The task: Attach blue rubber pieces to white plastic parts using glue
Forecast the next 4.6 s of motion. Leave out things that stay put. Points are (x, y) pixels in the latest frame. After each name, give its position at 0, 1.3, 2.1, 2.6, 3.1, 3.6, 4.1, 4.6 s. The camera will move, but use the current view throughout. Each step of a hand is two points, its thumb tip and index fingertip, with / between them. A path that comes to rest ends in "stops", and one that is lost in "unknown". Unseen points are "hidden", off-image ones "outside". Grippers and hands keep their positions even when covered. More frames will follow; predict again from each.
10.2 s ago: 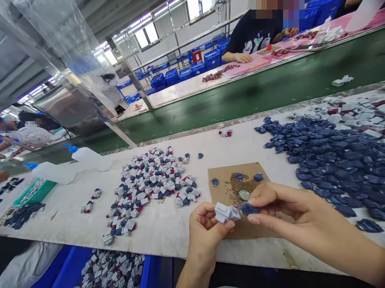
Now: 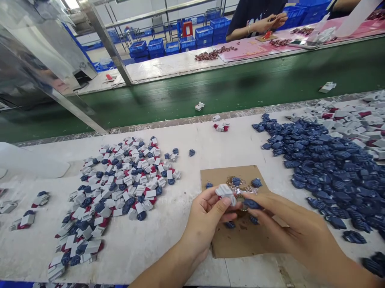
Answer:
white plastic part with red insert: (226, 194) (219, 189) (227, 198) hidden hidden hidden hidden hidden
blue rubber piece: (251, 204) (245, 202) (240, 202) hidden hidden hidden hidden hidden
white plastic part with red insert: (200, 106) (200, 106) (200, 106) (200, 106) (160, 102) (186, 217) (221, 225) (236, 230)
blue rubber piece: hidden hidden hidden hidden hidden hidden (238, 202) (256, 241)
left hand: (235, 195)/(231, 189) (231, 192)/(222, 186) (237, 205)/(229, 196) (140, 124)/(136, 116) (152, 112)/(150, 111) (195, 215)/(188, 205) (235, 245)/(225, 231) (267, 260)/(241, 241)
right hand: (255, 209)/(239, 197) (243, 201)/(251, 211) (234, 204)/(240, 208) unknown

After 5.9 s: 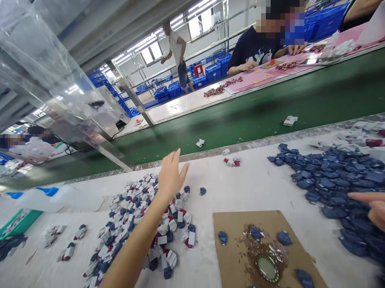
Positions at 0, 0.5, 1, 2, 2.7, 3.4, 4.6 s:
white plastic part with red insert: (200, 143) (193, 153) (211, 270) outside outside hidden hidden
blue rubber piece: hidden hidden (303, 241) outside outside hidden hidden
white plastic part with red insert: (290, 121) (290, 121) (290, 121) (290, 121) (290, 121) (210, 140) (204, 255)
blue rubber piece: hidden hidden hidden hidden hidden (277, 160) outside
left hand: (188, 167)/(182, 155) (200, 155)/(196, 153) (210, 269)/(207, 249) outside outside (212, 139)/(207, 134) (208, 271)/(207, 244)

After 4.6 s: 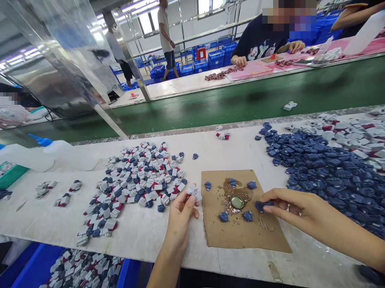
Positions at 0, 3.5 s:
right hand: (264, 207)/(260, 210) (235, 186)/(223, 200)

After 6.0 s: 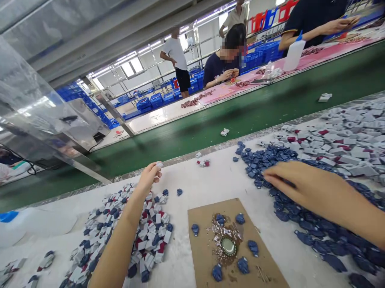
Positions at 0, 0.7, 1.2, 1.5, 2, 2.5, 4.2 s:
white plastic part with red insert: (159, 166) (139, 276) (179, 283) outside outside outside hidden
blue rubber piece: hidden hidden hidden (211, 283) outside hidden hidden
white plastic part with red insert: (224, 132) (224, 132) (224, 132) (224, 132) (224, 132) (224, 132) (157, 155)
left hand: (162, 165)/(163, 163) (154, 269)/(163, 254) (190, 286)/(193, 270) outside outside outside (164, 155)/(161, 153)
right hand: (261, 172)/(258, 174) (224, 181)/(227, 182) (212, 251)/(234, 257) (194, 267)/(224, 277) (193, 283)/outside (209, 267)/outside (265, 178)/(261, 178)

